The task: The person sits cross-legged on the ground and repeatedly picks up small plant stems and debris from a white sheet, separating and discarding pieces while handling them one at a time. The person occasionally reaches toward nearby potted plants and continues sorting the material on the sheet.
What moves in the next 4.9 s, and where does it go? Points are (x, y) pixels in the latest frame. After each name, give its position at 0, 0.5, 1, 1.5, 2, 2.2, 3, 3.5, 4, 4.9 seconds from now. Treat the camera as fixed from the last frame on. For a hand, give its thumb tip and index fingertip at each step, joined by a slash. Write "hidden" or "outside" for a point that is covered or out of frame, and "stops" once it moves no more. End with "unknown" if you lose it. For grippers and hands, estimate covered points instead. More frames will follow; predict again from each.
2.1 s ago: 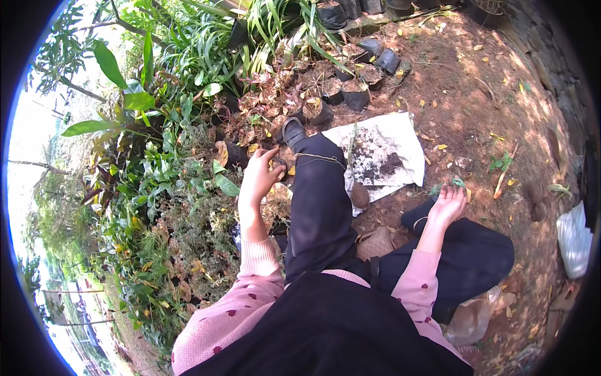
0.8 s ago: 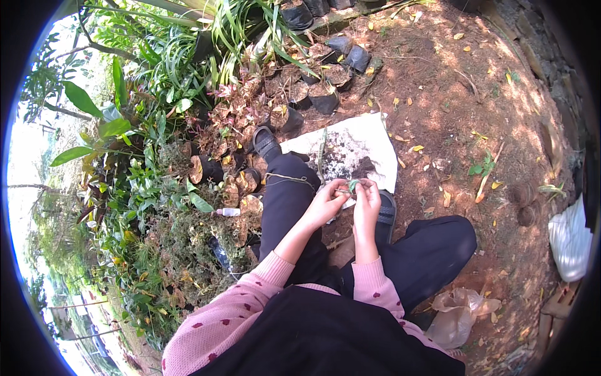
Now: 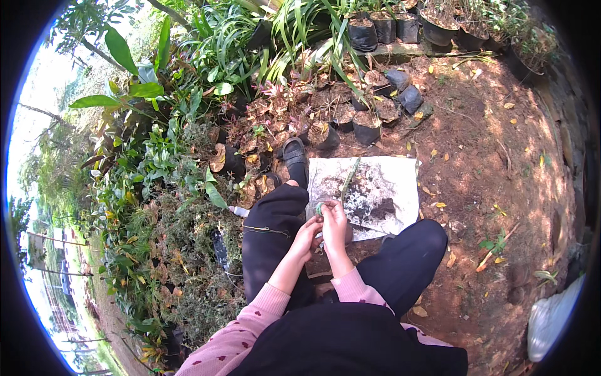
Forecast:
tangled green string: (320, 208) (340, 186) (397, 167) (410, 188) (415, 182) (390, 211) (377, 223) (367, 225) (382, 222) (433, 235)
left hand: (320, 222)/(324, 216) (343, 249)/(328, 217) (374, 339)/(382, 322) (356, 355)/(361, 340) (346, 326)/(355, 311) (359, 247)/(358, 216) (363, 213)/(369, 214) (364, 215)/(370, 216) (354, 207)/(360, 210) (344, 203)/(348, 205)
right hand: (325, 206)/(324, 203) (345, 170)/(345, 167) (385, 176)/(389, 173) (412, 183)/(411, 187) (417, 174)/(416, 178) (386, 203)/(387, 199) (416, 234)/(419, 229) (371, 228)/(371, 226) (407, 221)/(401, 220) (473, 253)/(472, 246)

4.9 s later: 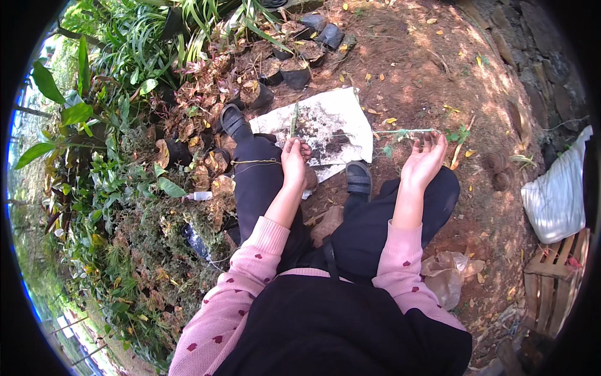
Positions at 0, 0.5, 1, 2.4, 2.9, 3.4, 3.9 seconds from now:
tangled green string: (396, 135) (429, 165) (424, 154) (355, 145) (344, 145) (344, 144) (354, 148)
left hand: (296, 139)/(302, 140) (298, 141)/(303, 140) (297, 139)/(303, 139) (339, 148)/(338, 146) (337, 146)/(338, 145) (339, 147)/(339, 145) (349, 152)/(351, 149)
right hand: (443, 138)/(438, 133) (475, 175)/(472, 169) (467, 155)/(463, 149) (360, 151)/(364, 139) (351, 147)/(352, 141) (352, 149)/(351, 147) (362, 144)/(358, 143)

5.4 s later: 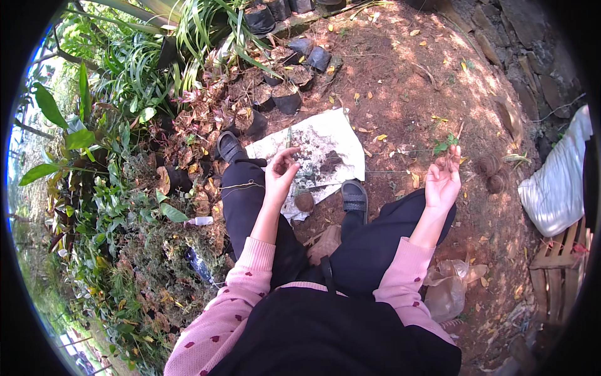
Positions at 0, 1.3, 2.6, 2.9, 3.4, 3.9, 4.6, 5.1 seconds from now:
tangled green string: (366, 170) (302, 189) (299, 191) (297, 184) (291, 188) (294, 192) (315, 203) (312, 194)
left hand: (299, 163)/(298, 149) (285, 157)/(305, 163) (292, 162)/(289, 165) (291, 161)/(286, 162) (274, 156)/(287, 164) (266, 154)/(294, 167) (308, 161)/(321, 188) (317, 168)/(317, 179)
right hand: (452, 162)/(459, 148) (403, 137)/(418, 116) (471, 142)/(484, 138) (473, 144)/(486, 138) (462, 145)/(472, 139) (437, 140)/(445, 131) (332, 171)/(327, 155) (357, 142)/(355, 149)

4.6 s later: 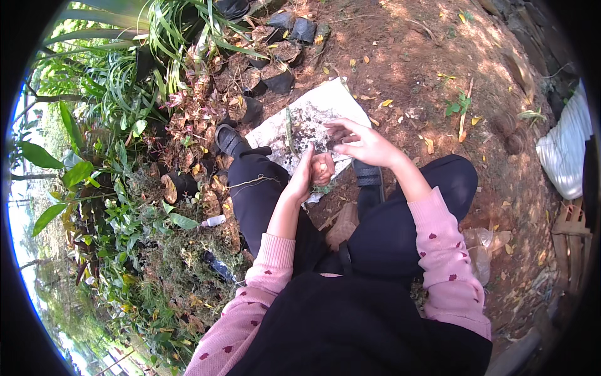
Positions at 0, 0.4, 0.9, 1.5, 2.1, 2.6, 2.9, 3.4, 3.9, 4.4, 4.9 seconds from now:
tangled green string: (322, 187) (317, 178) (319, 164) (300, 164) (319, 161) (320, 157) (321, 156) (325, 164) (358, 168) (321, 167) (325, 166)
left hand: (307, 142)/(327, 169) (318, 148)/(320, 160) (320, 153)/(326, 155) (286, 142)/(291, 144) (292, 145)/(297, 148) (313, 149)/(319, 151) (299, 146)/(305, 147) (325, 168)/(313, 159) (362, 170)/(359, 161) (316, 171)/(315, 169) (320, 168)/(323, 169)
right hand: (335, 149)/(327, 132) (357, 113)/(357, 121) (409, 85)/(401, 83) (382, 139)/(385, 143) (364, 113)/(376, 110) (370, 106)/(379, 109) (406, 93)/(409, 99) (397, 93)/(385, 84) (458, 69)/(438, 38) (471, 110)/(475, 113) (339, 164)/(326, 141)

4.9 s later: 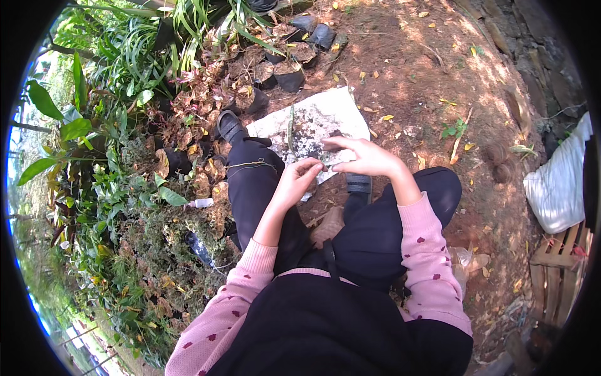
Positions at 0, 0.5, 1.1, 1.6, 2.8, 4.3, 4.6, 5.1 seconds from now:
tangled green string: (323, 166) (319, 168) (304, 163) (313, 165) (310, 171) (317, 172) (311, 163) (292, 169)
left hand: (318, 167)/(320, 169) (310, 173)/(311, 173) (298, 162)/(300, 161) (311, 166)/(312, 162) (260, 165)/(266, 170) (283, 177)/(283, 179) (303, 171)/(295, 158) (289, 170)/(276, 178)
right hand: (337, 165)/(328, 143) (409, 102)/(402, 100) (443, 125)/(457, 113) (322, 164)/(318, 138) (339, 141)/(336, 151) (353, 105)/(350, 116) (329, 142)/(311, 144) (304, 181)/(296, 175)

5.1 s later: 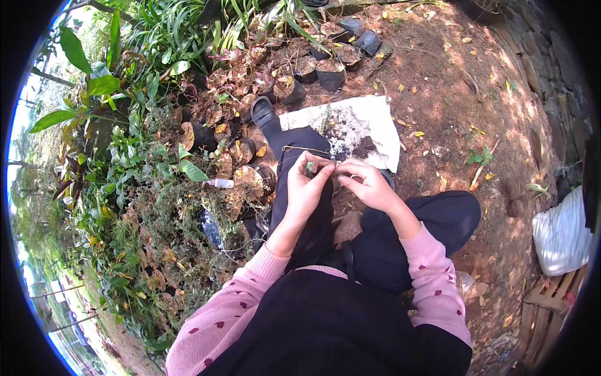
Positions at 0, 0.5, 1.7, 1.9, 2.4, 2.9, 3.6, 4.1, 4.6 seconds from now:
tangled green string: (329, 165) (353, 164) (383, 153) (377, 147) (351, 170) (347, 172) (346, 175) (350, 156) (353, 157)
single green string strand: hidden (298, 156) (267, 183) (266, 192) stops
left hand: (331, 165)/(316, 170) (249, 150)/(238, 159) (150, 165)/(148, 166) (238, 146)/(240, 140) (353, 178)/(354, 163) (349, 200)/(343, 187) (346, 206)/(339, 196) (344, 199)/(336, 192) (345, 200)/(338, 192)
right hand: (341, 179)/(333, 172) (360, 157)/(355, 149) (390, 154)/(389, 144) (385, 150)/(381, 141) (358, 184)/(360, 175) (405, 153)/(407, 144) (346, 180)/(349, 168) (354, 147)/(353, 140) (352, 158)/(351, 152)

